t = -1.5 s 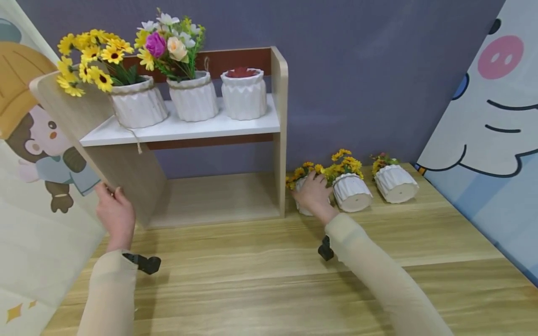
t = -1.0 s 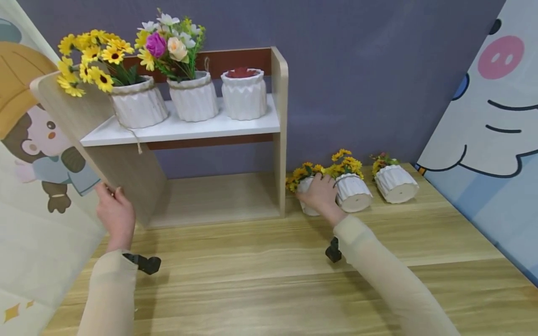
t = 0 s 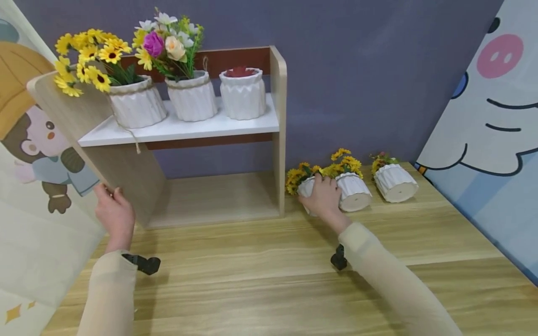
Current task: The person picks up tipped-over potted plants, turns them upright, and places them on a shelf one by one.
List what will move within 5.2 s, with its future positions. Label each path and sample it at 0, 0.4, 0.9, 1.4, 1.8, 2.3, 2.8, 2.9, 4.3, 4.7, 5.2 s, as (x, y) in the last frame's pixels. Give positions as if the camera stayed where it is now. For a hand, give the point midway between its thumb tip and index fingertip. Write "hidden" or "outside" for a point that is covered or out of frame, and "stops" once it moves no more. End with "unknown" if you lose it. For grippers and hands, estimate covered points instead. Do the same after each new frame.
white pot with yellow daisies: (309, 193) (311, 194) (315, 198) (320, 203) (328, 208) (333, 213) (328, 217) (325, 218) stops
right hand: (310, 185) (313, 187) (318, 191) (325, 198) (336, 204) (346, 212) (341, 217) (339, 218) (335, 213) stops

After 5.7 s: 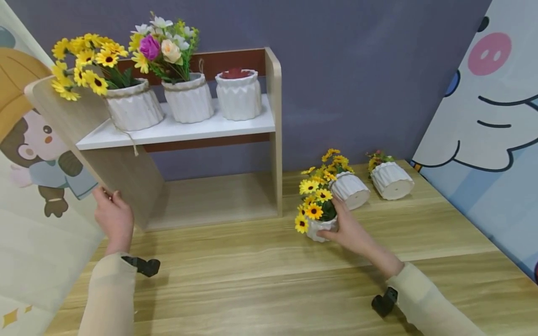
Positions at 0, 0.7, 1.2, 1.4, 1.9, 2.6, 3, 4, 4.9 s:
white pot with yellow daisies: (319, 218) (318, 218) (314, 219) (306, 222) (288, 223) (258, 222) (249, 216) (237, 205) (229, 204)
right hand: (326, 214) (325, 212) (319, 213) (310, 215) (290, 219) (262, 217) (253, 211) (239, 202) (233, 201)

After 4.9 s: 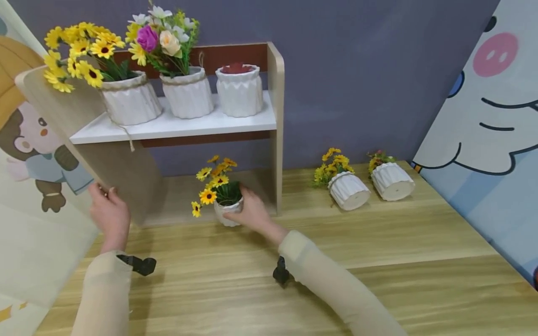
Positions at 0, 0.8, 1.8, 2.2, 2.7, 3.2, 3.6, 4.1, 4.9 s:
white pot with yellow daisies: (227, 203) (208, 201) (191, 198) (186, 195) (181, 191) (180, 190) stops
right hand: (232, 200) (213, 198) (196, 194) (191, 191) (186, 187) (186, 186) (184, 184) (182, 181) (194, 178)

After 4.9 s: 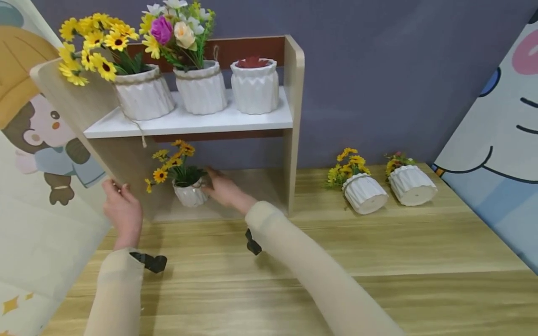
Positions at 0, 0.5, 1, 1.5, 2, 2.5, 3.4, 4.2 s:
right hand: (205, 175) (210, 179) (219, 187) (233, 195) (249, 199) (266, 204) (301, 201) (334, 187)

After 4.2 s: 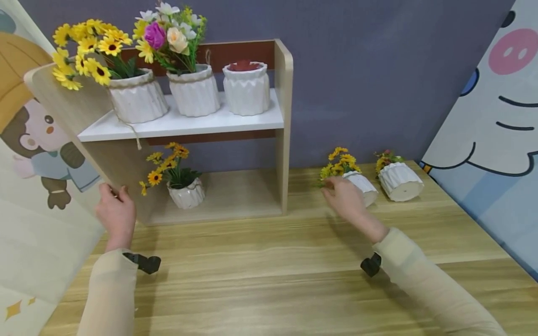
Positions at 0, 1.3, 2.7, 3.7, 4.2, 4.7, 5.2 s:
white pot with yellow daisies and twine: (356, 186) (354, 187) (348, 184) (348, 187) (354, 190) (360, 195) (364, 197)
right hand: (326, 185) (347, 179) (350, 180) (355, 183) (362, 186) (371, 190) (380, 195)

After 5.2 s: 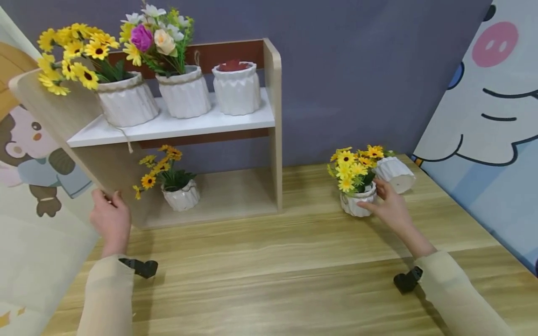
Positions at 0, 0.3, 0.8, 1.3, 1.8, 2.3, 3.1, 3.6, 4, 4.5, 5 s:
white pot with yellow daisies and twine: (357, 192) (358, 193) (356, 193) (356, 193) (356, 193) (355, 193) (349, 196) (342, 200) (332, 205) (323, 207) (314, 213)
right hand: (373, 190) (375, 195) (374, 194) (362, 194) (370, 193) (365, 194) (357, 194) (349, 200) (340, 205) (331, 208) (320, 213)

